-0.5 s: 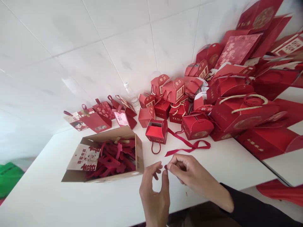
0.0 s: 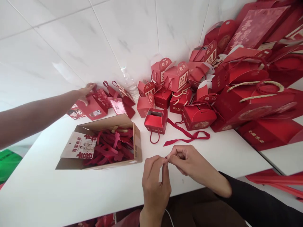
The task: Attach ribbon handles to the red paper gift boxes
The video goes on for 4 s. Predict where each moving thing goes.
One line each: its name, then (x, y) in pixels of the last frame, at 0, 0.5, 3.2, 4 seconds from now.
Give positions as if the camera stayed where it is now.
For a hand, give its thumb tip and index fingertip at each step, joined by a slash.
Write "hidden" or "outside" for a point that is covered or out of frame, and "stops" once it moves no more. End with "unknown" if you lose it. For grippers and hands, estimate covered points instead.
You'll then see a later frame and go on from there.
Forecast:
dark red ribbon handle strip: (166, 158) (183, 175) (180, 174) (196, 157)
left hand: (163, 163)/(168, 161) (159, 158)/(159, 160) (163, 154)/(164, 157) (162, 159)/(159, 153)
right hand: (166, 158)/(172, 164) (167, 153)/(167, 166) (177, 169)/(176, 170) (179, 163)/(179, 163)

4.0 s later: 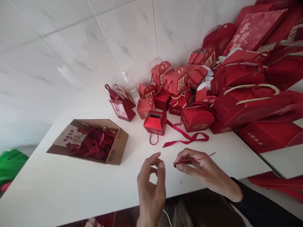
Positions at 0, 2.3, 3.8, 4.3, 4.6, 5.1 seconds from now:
dark red ribbon handle strip: (193, 160) (221, 134) (200, 142) stops
left hand: (160, 161)/(158, 156) (151, 132)/(144, 127) (118, 99)/(116, 101) (119, 102)/(117, 106) (119, 103)/(117, 104) (118, 106)/(115, 108)
right hand: (176, 165)/(177, 166) (211, 143)/(202, 145) (191, 152)/(192, 156) stops

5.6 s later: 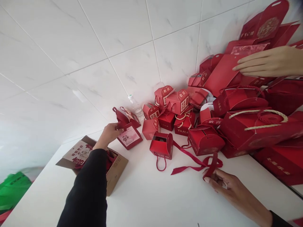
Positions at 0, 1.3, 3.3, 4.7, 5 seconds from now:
dark red ribbon handle strip: (212, 166) (209, 165) (230, 118) outside outside
plain red triangular gift box: (223, 74) (223, 74) (182, 158) (181, 201) (180, 199)
small light red gift box: (151, 128) (148, 122) (147, 129) stops
left hand: (124, 130)/(123, 128) (148, 125)/(150, 116) unknown
right hand: (204, 178)/(207, 185) (204, 174)/(207, 184) (209, 148)/(208, 143) (203, 222)/(197, 225) (197, 221)/(192, 225)

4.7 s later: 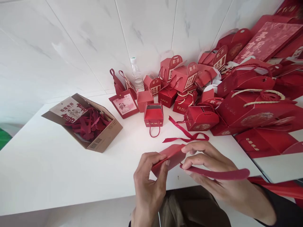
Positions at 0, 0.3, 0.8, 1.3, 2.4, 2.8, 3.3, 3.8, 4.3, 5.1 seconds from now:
dark red ribbon handle strip: (215, 174) (206, 171) (197, 148) (190, 151) (185, 149) (192, 157) (188, 151) (180, 145) (178, 143) (181, 153)
plain red triangular gift box: (169, 158) (168, 157) (168, 158) (169, 155) (168, 153) (167, 158) (169, 157) (165, 153) (163, 151) (162, 150)
left hand: (164, 161)/(166, 157) (164, 162)/(165, 160) (177, 173)/(171, 159) (163, 151)/(163, 150) (168, 155)/(172, 152) (175, 157)/(173, 156) (175, 159)/(174, 160) (175, 159)/(173, 158) (175, 160)/(172, 157) (175, 161)/(175, 153)
right hand: (190, 168)/(185, 169) (184, 168)/(180, 170) (178, 159)/(178, 160) (179, 155)/(178, 156) (178, 151)/(173, 149) (179, 153)/(176, 154) (186, 152)/(174, 154) (181, 151)/(174, 153) (177, 149)/(176, 154) (175, 150)/(178, 155)

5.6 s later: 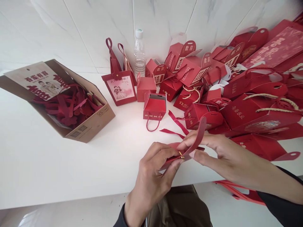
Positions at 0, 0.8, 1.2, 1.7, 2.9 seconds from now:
dark red ribbon handle strip: (197, 140) (198, 144) (207, 150) (180, 142) hidden
plain red triangular gift box: (176, 155) (171, 154) (174, 158) (168, 159) outside
left hand: (180, 160)/(182, 156) (182, 160)/(183, 156) (177, 160)/(179, 156) (156, 165)/(154, 156) (82, 128)/(66, 123)
right hand: (187, 150)/(176, 148) (184, 158)/(181, 155) (184, 157)/(180, 153) (176, 155)/(171, 145) (164, 155)/(159, 155)

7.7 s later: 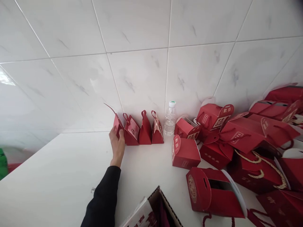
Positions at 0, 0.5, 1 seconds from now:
dark red ribbon handle strip: (110, 108) (111, 114) (111, 114)
plain red triangular gift box: (118, 125) (122, 132) (122, 132)
left hand: (121, 129)/(116, 125) (114, 134)/(108, 128) outside

